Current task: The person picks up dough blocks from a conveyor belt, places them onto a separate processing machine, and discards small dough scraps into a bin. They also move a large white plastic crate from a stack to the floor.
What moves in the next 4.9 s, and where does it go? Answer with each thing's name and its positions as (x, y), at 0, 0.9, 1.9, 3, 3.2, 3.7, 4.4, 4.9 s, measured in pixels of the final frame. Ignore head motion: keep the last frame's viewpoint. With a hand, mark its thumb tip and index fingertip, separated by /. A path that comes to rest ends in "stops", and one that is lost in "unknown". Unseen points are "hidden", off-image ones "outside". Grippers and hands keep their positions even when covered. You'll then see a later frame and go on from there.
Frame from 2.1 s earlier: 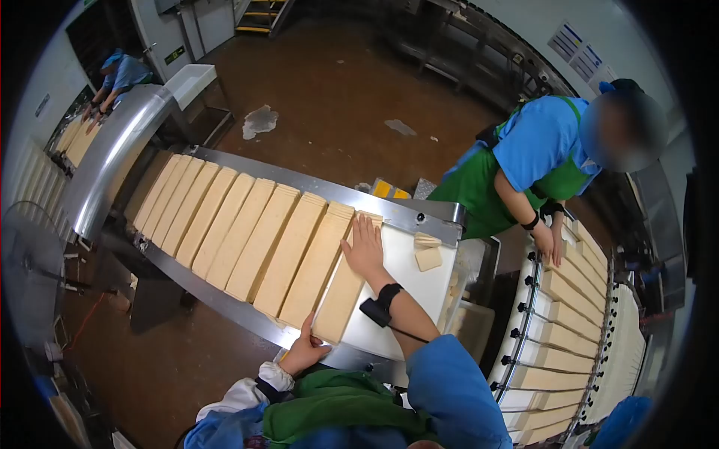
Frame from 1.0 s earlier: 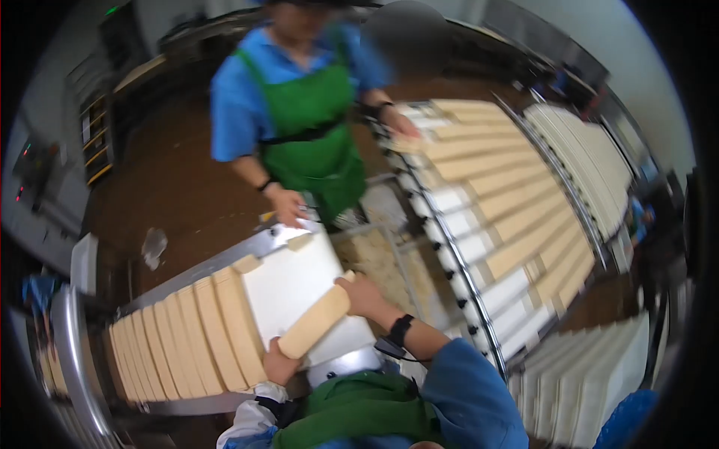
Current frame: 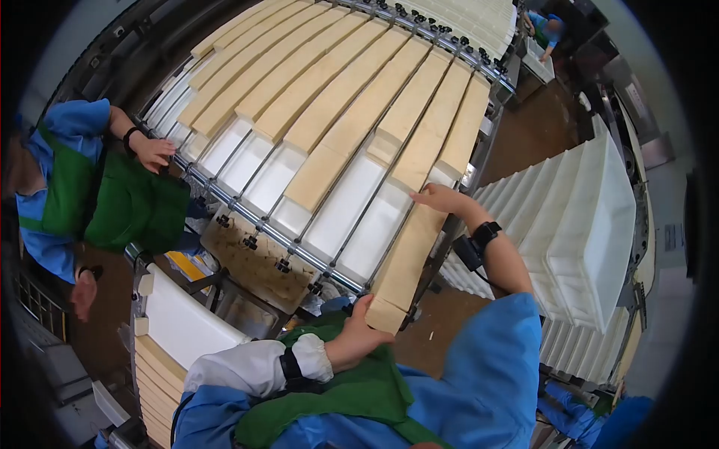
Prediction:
long dough block: (409, 260) (412, 255) (434, 223) (420, 224) (419, 227) (428, 204) stops
left hand: (392, 337)/(374, 298) (391, 332)/(377, 294) (356, 306)/(348, 301) (266, 321)/(260, 311) (275, 323)/(269, 312) (268, 327)/(262, 318) (253, 342)/(247, 333) (234, 349)/(229, 341)
right hand: (409, 198)/(422, 192) (439, 191)/(440, 187) (405, 238)/(388, 223) (419, 163)/(448, 151) (419, 164)/(447, 152) (391, 211)/(424, 191) (391, 254)/(410, 219) (392, 252)/(416, 215)

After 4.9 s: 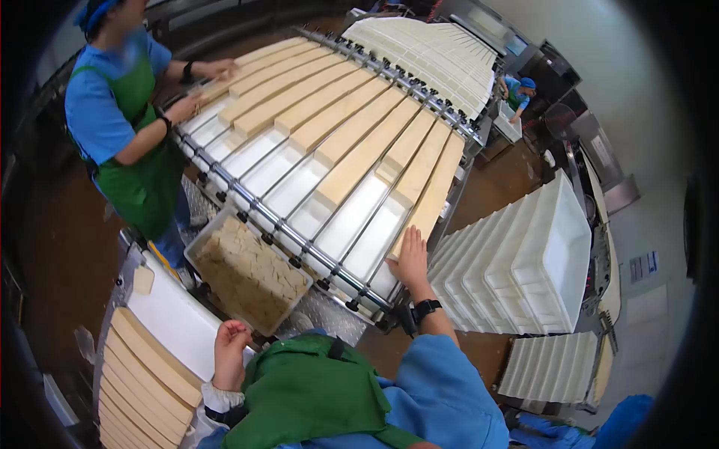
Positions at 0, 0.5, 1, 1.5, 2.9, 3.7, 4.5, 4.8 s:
long dough block: (418, 224) (421, 223) (433, 203) (417, 225) (412, 237) (386, 205) (255, 286) (255, 289)
left hand: (246, 332)/(240, 323) (247, 333)/(242, 325) (260, 330)/(254, 323) (275, 328)/(272, 321) (417, 277)/(390, 246) (380, 257)/(357, 231) (283, 297)/(268, 305) (269, 308)/(256, 309)
right hand: (388, 260)/(410, 228) (389, 257)/(411, 225) (397, 230)/(418, 214) (410, 194)/(428, 185) (437, 221)/(414, 202) (424, 186)/(406, 169) (238, 269)/(233, 270) (248, 270)/(242, 271)

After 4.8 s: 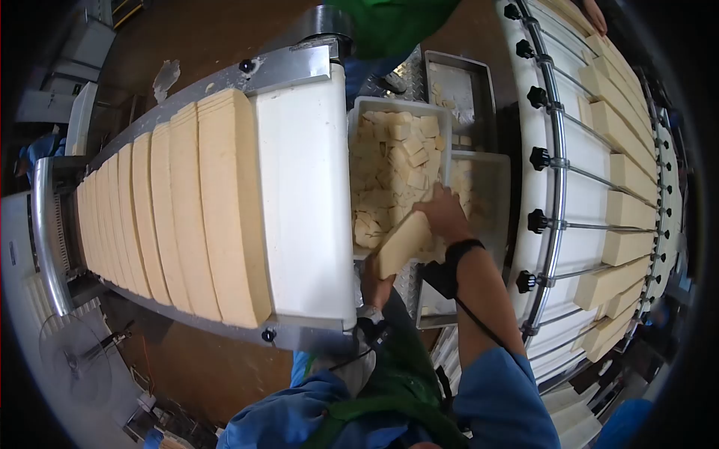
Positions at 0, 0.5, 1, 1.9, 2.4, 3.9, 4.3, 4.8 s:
long dough block: (406, 240) (382, 236) hidden hidden hidden hidden hidden hidden
long dough block: (234, 208) (234, 208) (263, 215) (326, 204) (542, 355) (578, 364) stops
long dough block: hidden hidden (201, 210) (201, 210) (201, 210) (201, 210) (220, 218) (225, 211)
small dough scrap: hidden hidden hidden hidden (624, 349) (498, 349) hidden hidden
left hand: (392, 265)/(379, 251) (365, 308)/(368, 293) (274, 346)/(245, 304) (310, 313)/(267, 262) (470, 408)/(501, 371) (453, 403)/(452, 365) (235, 325)/(206, 288) (223, 331)/(211, 285)
right hand: (425, 218)/(417, 211) (446, 219)/(462, 201) (227, 141)/(229, 101) (365, 166)/(337, 99) (592, 367)/(613, 353) (528, 406)/(546, 407) (179, 184)/(171, 146) (217, 179)/(222, 140)

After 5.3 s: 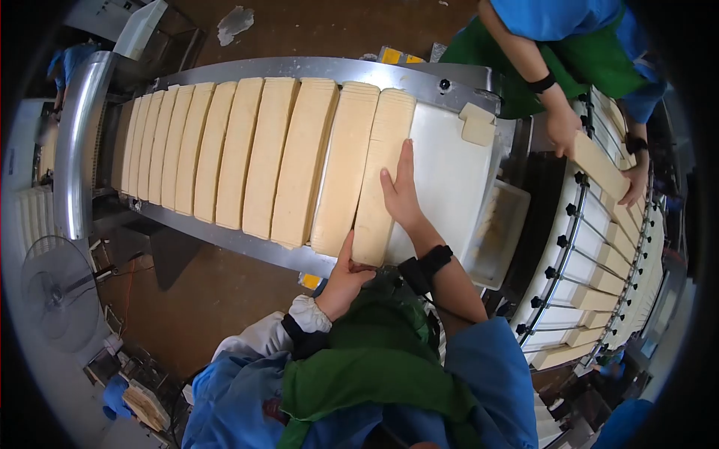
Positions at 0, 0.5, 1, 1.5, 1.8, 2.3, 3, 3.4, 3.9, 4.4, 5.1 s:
long dough block: (381, 180) (379, 185) (436, 192) (447, 195) (478, 198) (459, 210) (442, 238) stops
left hand: (373, 275)/(353, 233) (384, 266)/(359, 225) (402, 247)/(385, 202) (425, 226)/(411, 190) (481, 197)/(501, 174) (485, 187)/(487, 185) (506, 327)/(506, 311) (514, 371)/(521, 360) (519, 407)/(527, 399) (489, 446)/(493, 434) (454, 435)/(447, 439)
right hand: (386, 170)/(406, 142) (375, 118)/(388, 89) (483, 190)/(487, 145) (493, 209)/(504, 177) (489, 229)/(512, 211) (453, 234)/(468, 233) (517, 377)/(526, 375) (516, 436)/(519, 448) outside outside outside

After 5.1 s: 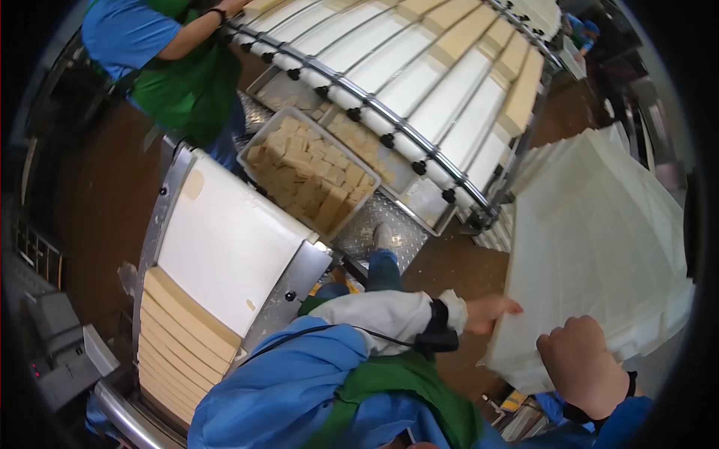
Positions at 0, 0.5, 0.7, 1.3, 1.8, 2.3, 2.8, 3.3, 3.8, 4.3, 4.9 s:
long dough block: (191, 308) (191, 308) (191, 308) (191, 308) (191, 308) (191, 308) (191, 308) (191, 308) (197, 307) (202, 287) (279, 129)
large white plastic crate: (590, 269) (435, 211) (422, 209) (320, 176) (315, 173) (314, 172) (286, 151) stops
left hand: (523, 308)/(527, 315) (432, 276)/(431, 265) (412, 262)/(402, 244) (308, 222)/(296, 217) (292, 214)/(276, 210) (302, 225)/(284, 224) (333, 238)/(306, 234) (294, 337)/(278, 338) (248, 329)/(227, 334) (250, 318)/(221, 319) (266, 206)/(235, 185)
right hand: (550, 352)/(549, 350) (484, 308)/(490, 287) (491, 295)/(502, 289) (366, 219)/(370, 211) (351, 206)/(360, 197) (359, 211)/(362, 204) (362, 211)/(378, 211) (265, 213)/(256, 196) (168, 288)/(154, 269) (173, 257)/(168, 230) (318, 98)/(302, 76)

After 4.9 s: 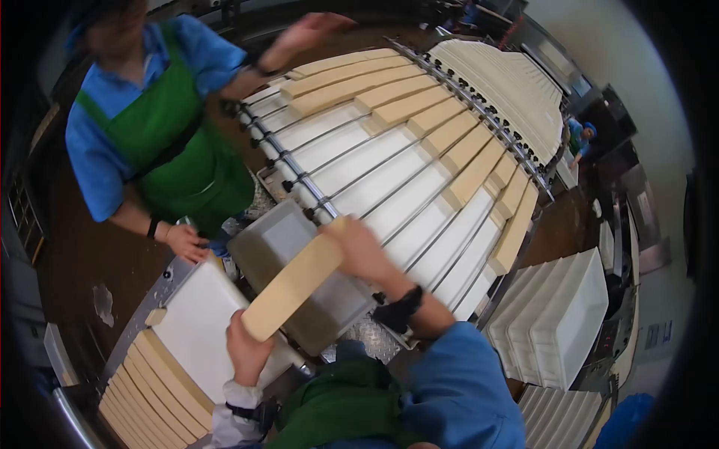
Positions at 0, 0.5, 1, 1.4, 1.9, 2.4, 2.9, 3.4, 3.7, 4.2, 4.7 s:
long dough block: (294, 283) (422, 193) (429, 184) stops
long dough block: (158, 387) (158, 387) (158, 387) (158, 387) (189, 384) (187, 379) (217, 361) (362, 312) (438, 257) (460, 226) (474, 211)
small dough scrap: hidden hidden (382, 221) (302, 282) hidden hidden hidden hidden hidden hidden hidden
left hand: (270, 333)/(246, 311) (392, 223)/(377, 207) (370, 221)/(368, 216) (272, 342)/(253, 334) (217, 417)/(202, 418) (221, 413)/(207, 411) (228, 406)/(200, 392) (331, 367)/(313, 332) (430, 300)/(413, 271) (446, 254)/(437, 239) (462, 236)/(456, 231)
right hand: (330, 256)/(321, 233) (461, 166)/(483, 157) (539, 192)/(513, 176) (283, 339)/(267, 330) (145, 362)/(135, 344) (146, 355)/(144, 346) (207, 342)/(204, 314) (405, 286)/(399, 264) (470, 247)/(457, 219) (481, 170)/(489, 182) (493, 171)/(508, 175)

